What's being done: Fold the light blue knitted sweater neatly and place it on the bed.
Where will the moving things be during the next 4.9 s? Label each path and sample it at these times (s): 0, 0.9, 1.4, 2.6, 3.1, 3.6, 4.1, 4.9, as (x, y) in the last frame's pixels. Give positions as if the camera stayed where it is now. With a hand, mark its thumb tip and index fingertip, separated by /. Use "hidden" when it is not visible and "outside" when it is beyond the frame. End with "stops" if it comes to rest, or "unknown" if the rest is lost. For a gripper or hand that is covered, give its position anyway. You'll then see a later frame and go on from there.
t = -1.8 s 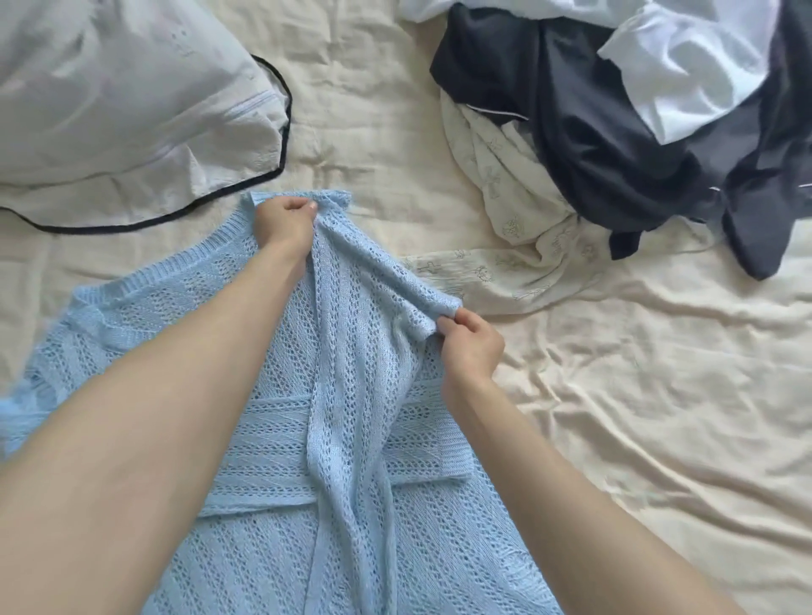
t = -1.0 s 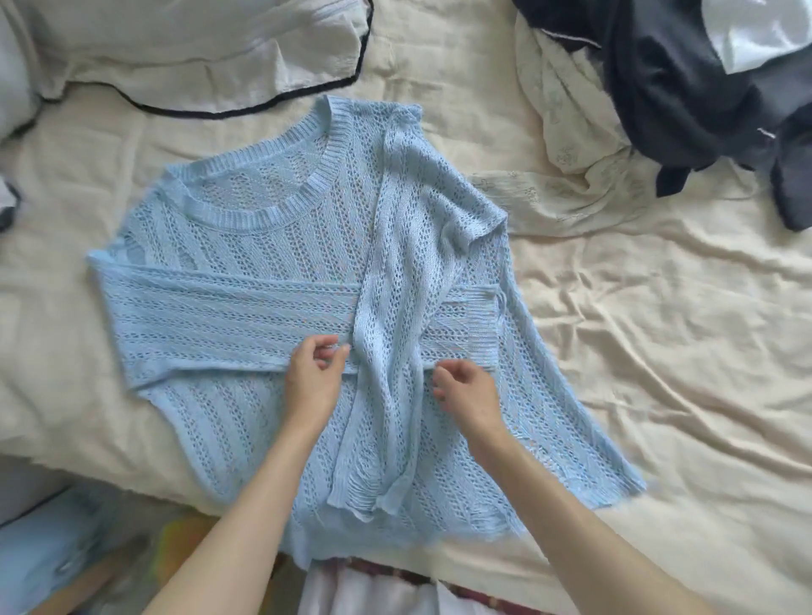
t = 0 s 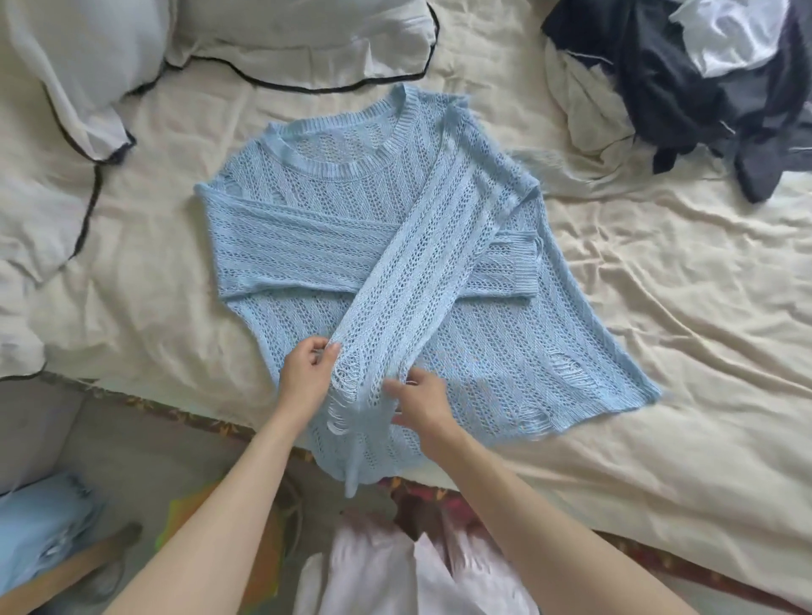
light blue knitted sweater: (406, 279) (393, 279) (401, 287) (469, 416) (466, 403) (415, 271) (398, 252) (395, 245)
left hand: (335, 340)/(334, 344) (315, 432)/(304, 418) (348, 478)/(337, 466) outside (248, 533)/(242, 526) (204, 299)/(203, 304) (210, 247)/(209, 253) (215, 225)/(203, 218)
right hand: (388, 385)/(387, 386) (390, 450)/(360, 412) (554, 381)/(553, 355) (730, 466)/(725, 465) (710, 364)/(720, 357) (594, 177)/(597, 168) (527, 143)/(535, 136) (513, 137)/(509, 134)

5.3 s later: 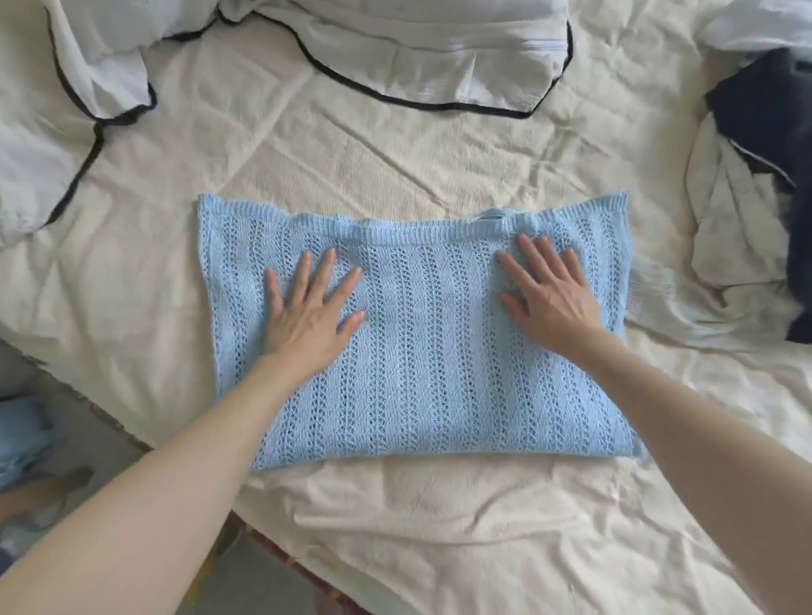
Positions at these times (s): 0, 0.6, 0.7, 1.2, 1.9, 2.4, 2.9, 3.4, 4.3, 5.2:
light blue knitted sweater: (425, 336) (425, 336) (425, 336) (425, 336) (414, 359) (521, 359) (538, 327) (518, 329) (545, 482) (524, 448)
left hand: (361, 307)/(352, 259) (437, 463)/(439, 416) (428, 446)/(429, 400) (274, 454)/(260, 409) (205, 440)/(206, 437) (500, 372)/(488, 369) (522, 455)/(537, 405) (513, 475)/(504, 432) (451, 558)/(409, 521) (436, 408)/(414, 400)
right hand: (501, 288)/(502, 242) (462, 475)/(459, 424) (499, 460)/(497, 413) (560, 459)/(577, 412) (418, 463)/(420, 408) (586, 418)/(555, 403) (638, 399)/(633, 401) (625, 427)/(622, 431) (642, 579)/(645, 581) (657, 428)/(644, 422)

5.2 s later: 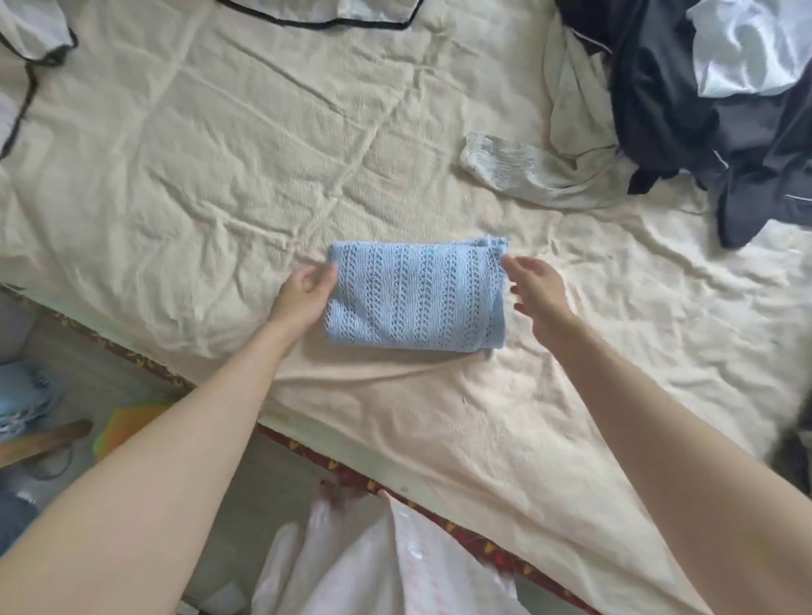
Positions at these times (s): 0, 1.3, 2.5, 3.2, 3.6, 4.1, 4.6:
light blue knitted sweater: (415, 294) (481, 439) outside outside outside stops
left hand: (335, 261)/(326, 269) (395, 396)/(376, 385) outside outside outside outside (628, 417)/(646, 359)
right hand: (504, 255)/(507, 262) (593, 460)/(596, 440) outside outside outside outside (799, 449)/outside

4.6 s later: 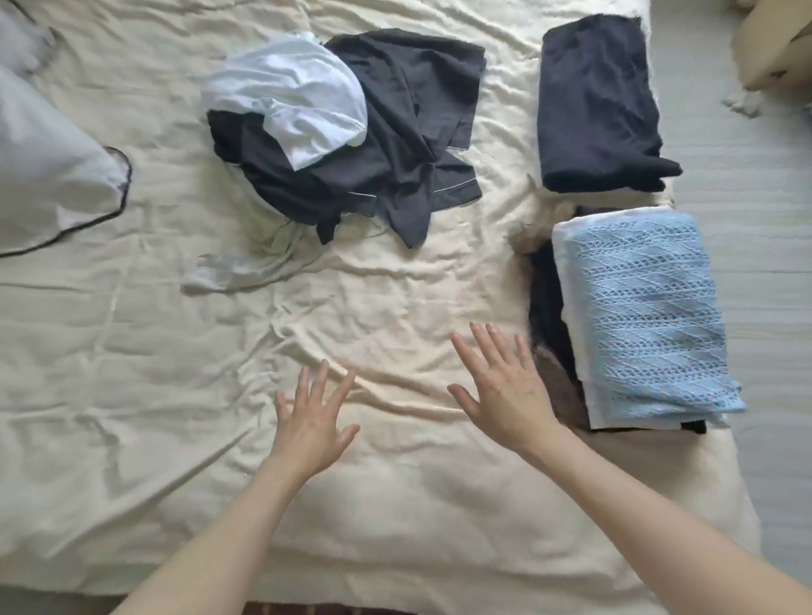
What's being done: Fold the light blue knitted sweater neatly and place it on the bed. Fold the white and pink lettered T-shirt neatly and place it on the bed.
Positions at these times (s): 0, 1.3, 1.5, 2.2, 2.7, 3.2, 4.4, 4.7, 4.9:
white T-shirt with pink lettering: (294, 95) (297, 100) (270, 99) (113, 204) outside outside hidden outside outside
left hand: (358, 419)/(349, 364) (275, 301)/(272, 268) (264, 242)/(247, 208) unknown
right hand: (448, 381)/(452, 328) (312, 139)/(318, 146) (281, 115)/(285, 119) unknown

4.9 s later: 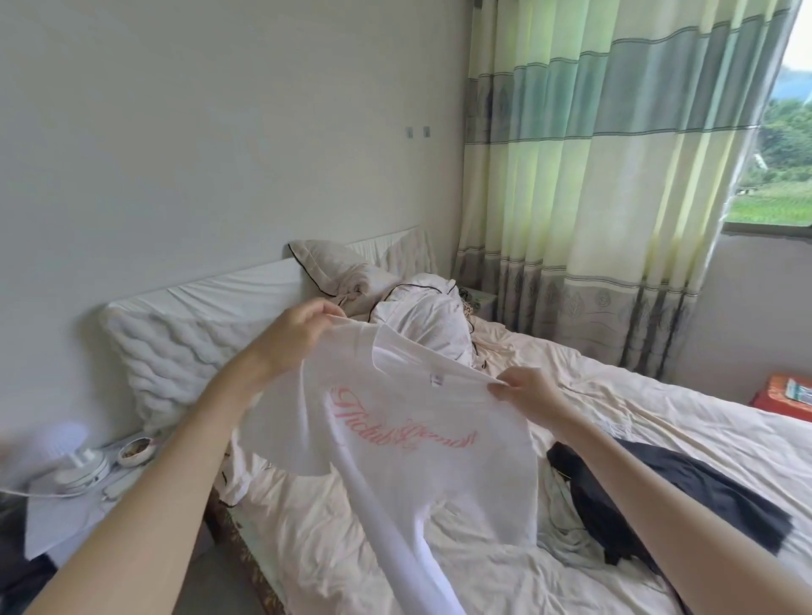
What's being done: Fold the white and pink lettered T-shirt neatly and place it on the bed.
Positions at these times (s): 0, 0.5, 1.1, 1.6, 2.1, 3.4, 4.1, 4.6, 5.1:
white T-shirt with pink lettering: (400, 444) (403, 496) outside outside outside (388, 537) (386, 528) (387, 532) (375, 521)
left hand: (331, 318)/(348, 323) (309, 392)/(306, 403) (295, 545)/(299, 549) outside (282, 594)/(281, 603) (346, 464)/(342, 466) (316, 482)/(316, 484) (307, 474)/(300, 484) (300, 473)/(298, 476)
right hand: (492, 386)/(493, 395) (472, 404)/(491, 427) (498, 508)/(515, 537) outside (486, 550)/(491, 556) (417, 456)/(424, 460) (352, 518)/(356, 504) (326, 529)/(331, 510) (321, 526)/(328, 512)

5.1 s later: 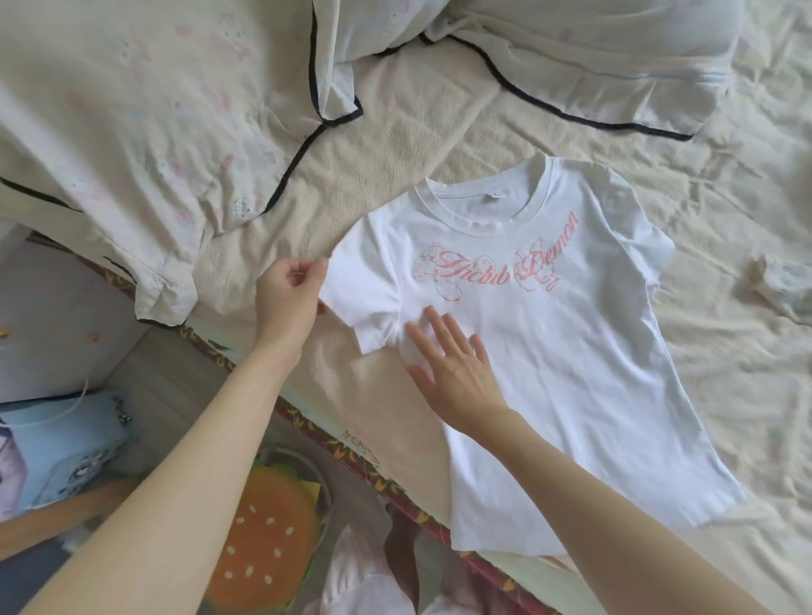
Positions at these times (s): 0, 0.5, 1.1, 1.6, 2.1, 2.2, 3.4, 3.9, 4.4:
white T-shirt with pink lettering: (546, 355) (552, 348) (548, 346) (541, 344) (537, 354) (537, 354) (525, 355) (535, 352) (535, 349)
left hand: (320, 257)/(319, 267) (400, 297)/(388, 306) (405, 332)/(409, 343) (406, 346)/(404, 347) (469, 349)/(459, 308) (519, 353)/(515, 306) (548, 202)/(521, 216) (597, 175)/(581, 169) (589, 198)/(569, 158)
right hand: (412, 362)/(411, 322) (473, 324)/(465, 324) (429, 285)/(412, 243) (411, 291)/(402, 249) (618, 298)/(617, 281) (669, 286)/(661, 280) (614, 317)/(604, 328) (628, 293)/(615, 293) (612, 292)/(627, 295)

